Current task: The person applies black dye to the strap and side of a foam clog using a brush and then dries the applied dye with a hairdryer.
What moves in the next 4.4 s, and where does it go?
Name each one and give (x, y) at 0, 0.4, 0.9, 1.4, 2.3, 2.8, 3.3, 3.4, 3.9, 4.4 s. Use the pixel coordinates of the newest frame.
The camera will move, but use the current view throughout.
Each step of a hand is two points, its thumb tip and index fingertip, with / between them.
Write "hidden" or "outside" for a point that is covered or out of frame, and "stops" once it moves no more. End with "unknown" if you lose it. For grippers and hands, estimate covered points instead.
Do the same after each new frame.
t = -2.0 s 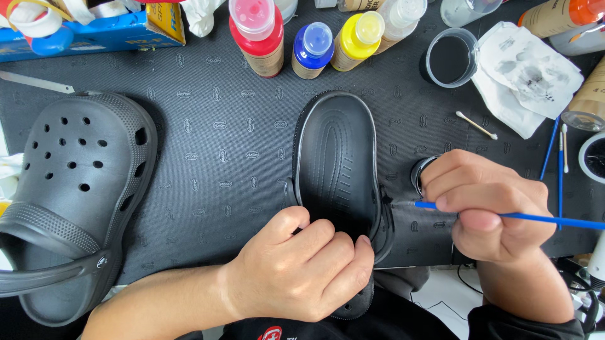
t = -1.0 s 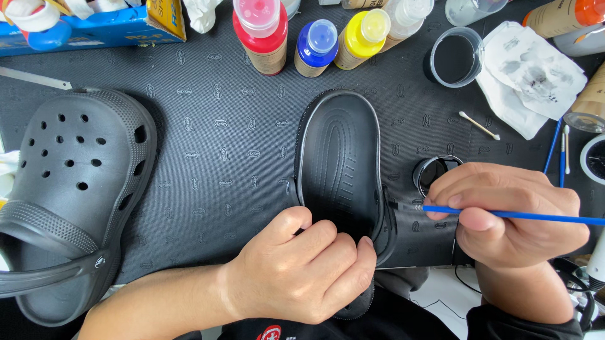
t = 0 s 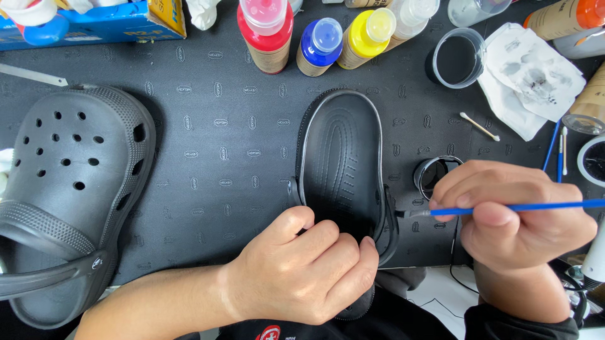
black foam clog: (342, 194) (343, 197) (336, 235) (335, 223) (343, 218) stops
blue-handled flat paintbrush: (503, 208) (514, 241) (468, 198) (488, 169) (490, 203) (491, 222) (506, 222) (493, 230) (501, 215) (489, 230)
left hand: (357, 254)/(361, 246) (352, 250)/(363, 245) (351, 275)/(347, 254) (333, 255)/(333, 239) (315, 258)/(321, 241) (314, 259)/(317, 242) (312, 258)/(314, 241) (312, 258)/(314, 241) (309, 259)/(308, 240) (309, 258)/(306, 239)
right hand: (498, 213)/(471, 202) (507, 241)/(473, 218) (447, 201)/(430, 211) (483, 171)/(445, 177) (473, 204)/(443, 208) (465, 223)/(438, 220) (471, 221)/(446, 219) (468, 226)/(445, 224) (463, 218)/(442, 212) (464, 226)/(439, 222)

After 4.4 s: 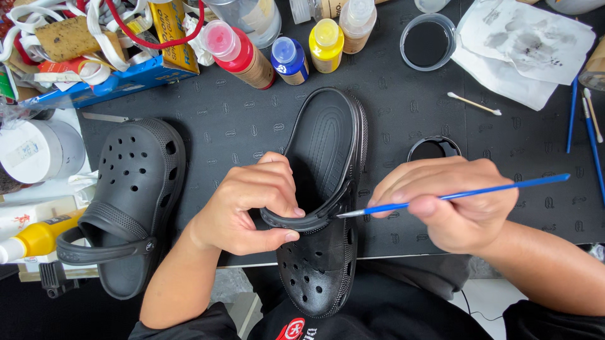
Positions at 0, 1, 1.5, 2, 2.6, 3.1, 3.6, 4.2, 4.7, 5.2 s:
blue-handled flat paintbrush: (450, 196) (484, 188) (463, 236) (390, 265) (401, 265) (406, 272) (407, 278) (416, 281) (407, 283) (477, 326)
left hand: (295, 238)/(287, 221) (284, 237)/(279, 217) stops
right hand: (417, 194)/(403, 194) (474, 185)/(444, 179) (413, 231)/(412, 209) (374, 289)/(396, 249) (372, 280)/(399, 245) (372, 283)/(395, 249) (371, 280)/(394, 248) (383, 284)/(401, 253) (373, 276)/(394, 250) (432, 304)/(445, 271)

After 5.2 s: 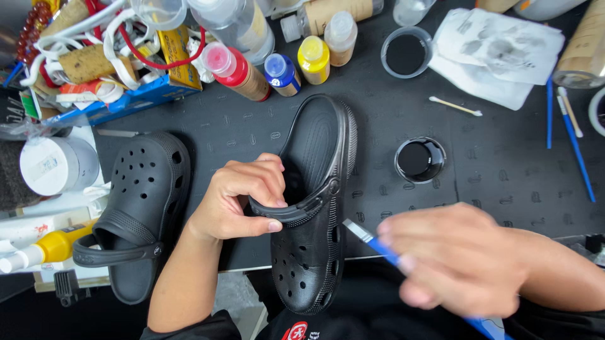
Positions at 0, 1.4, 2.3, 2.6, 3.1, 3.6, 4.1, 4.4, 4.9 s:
black foam clog: (310, 204) (318, 215) (312, 214) (302, 225) (286, 228) (280, 231) (281, 227) (283, 226) (288, 224)
blue-handled flat paintbrush: (425, 280) outside (476, 241) stops
white hair dryer with gold rim: (598, 111) (598, 111) outside outside (417, 202) (371, 231) (365, 233) (399, 221) (439, 205)
left hand: (279, 230)/(271, 215) (287, 232)/(276, 220) (279, 223)/(267, 209) (272, 225)/(259, 208) (267, 225)/(258, 208) (263, 224)/(252, 204) (262, 220)/(253, 200) (260, 220)/(252, 200) (257, 221)/(250, 201)
right hand: (406, 280)/(418, 251) (506, 168)/(504, 133) outside (578, 214)/outside (474, 187)/(514, 176) (453, 191)/(481, 188) (455, 195)/(474, 188) (463, 192)/(496, 188) (470, 196)/(513, 196)

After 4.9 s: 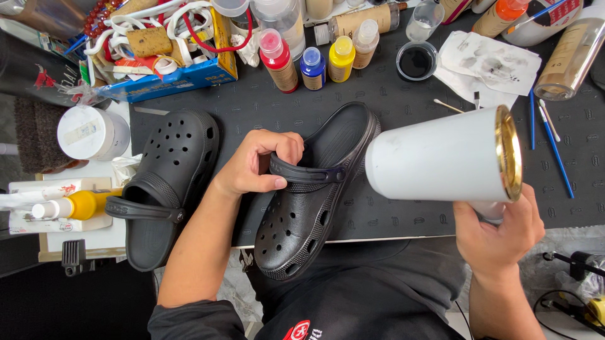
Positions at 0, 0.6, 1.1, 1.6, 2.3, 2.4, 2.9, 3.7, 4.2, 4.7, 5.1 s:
white hair dryer with gold rim: (444, 158) (435, 163) (393, 171) (395, 174) (432, 176) (444, 171) (446, 172) (405, 174) (442, 146) (428, 157) (414, 161)
left hand: (283, 186)/(276, 172) (283, 184)/(276, 171) (286, 185)/(277, 172) (292, 187)/(293, 172) (297, 198)/(286, 180) (296, 195)/(283, 178) (291, 188)/(278, 170) (291, 189)/(293, 168) (281, 180)/(280, 168) (273, 174)/(274, 165) (283, 180)/(279, 170)
right hand: (458, 187)/(493, 181) (454, 189)/(485, 177) (438, 186)/(459, 173) (437, 182)/(458, 175) (446, 192)/(475, 192) (447, 193)/(477, 188) (448, 196)/(479, 185) (436, 188)/(467, 177) (445, 188)/(477, 177) (438, 190)/(474, 180) (439, 190)/(467, 180)

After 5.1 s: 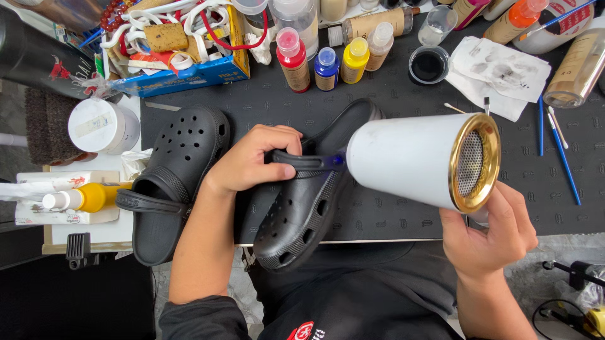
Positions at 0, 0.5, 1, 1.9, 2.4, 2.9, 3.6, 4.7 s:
black foam clog: (310, 185) (322, 191) (325, 189) (323, 169) (319, 169) (320, 172) (324, 177) (316, 184)
white hair dryer with gold rim: (423, 160) (429, 192) (450, 183) (459, 166) (446, 141) (422, 107) (430, 122) (417, 144)
left hand: (293, 176)/(288, 166) (313, 200)/(312, 184) (321, 210)/(326, 187) (338, 206)/(330, 197) (335, 207)/(329, 190) (340, 175)/(329, 146) (337, 167)/(331, 142) (328, 164)/(320, 136)
right hand: (446, 190)/(475, 180) (457, 200)/(480, 193) (467, 199)/(492, 187) (479, 191)/(507, 168) (474, 172)/(506, 143) (455, 152)/(484, 120) (444, 173)/(482, 154) (433, 185)/(471, 172)

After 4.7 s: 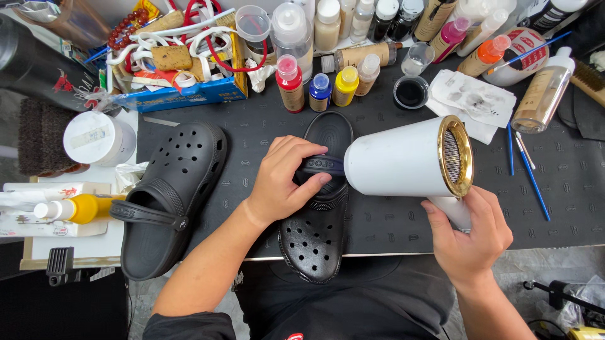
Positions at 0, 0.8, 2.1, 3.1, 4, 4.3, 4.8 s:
white hair dryer with gold rim: (409, 161) (427, 166) (412, 172) (425, 165) (425, 171) (429, 188) (416, 186)
left hand: (329, 178)/(322, 151) (332, 184)/(323, 155) (332, 185)/(323, 158) (331, 186)/(321, 162) (269, 178)/(272, 162) stops
right hand: (425, 199)/(459, 186) (432, 209)/(464, 199) (422, 217)/(451, 201) (427, 218)/(456, 198) (423, 220)/(451, 202) (424, 224)/(447, 213) (419, 221)/(444, 209)

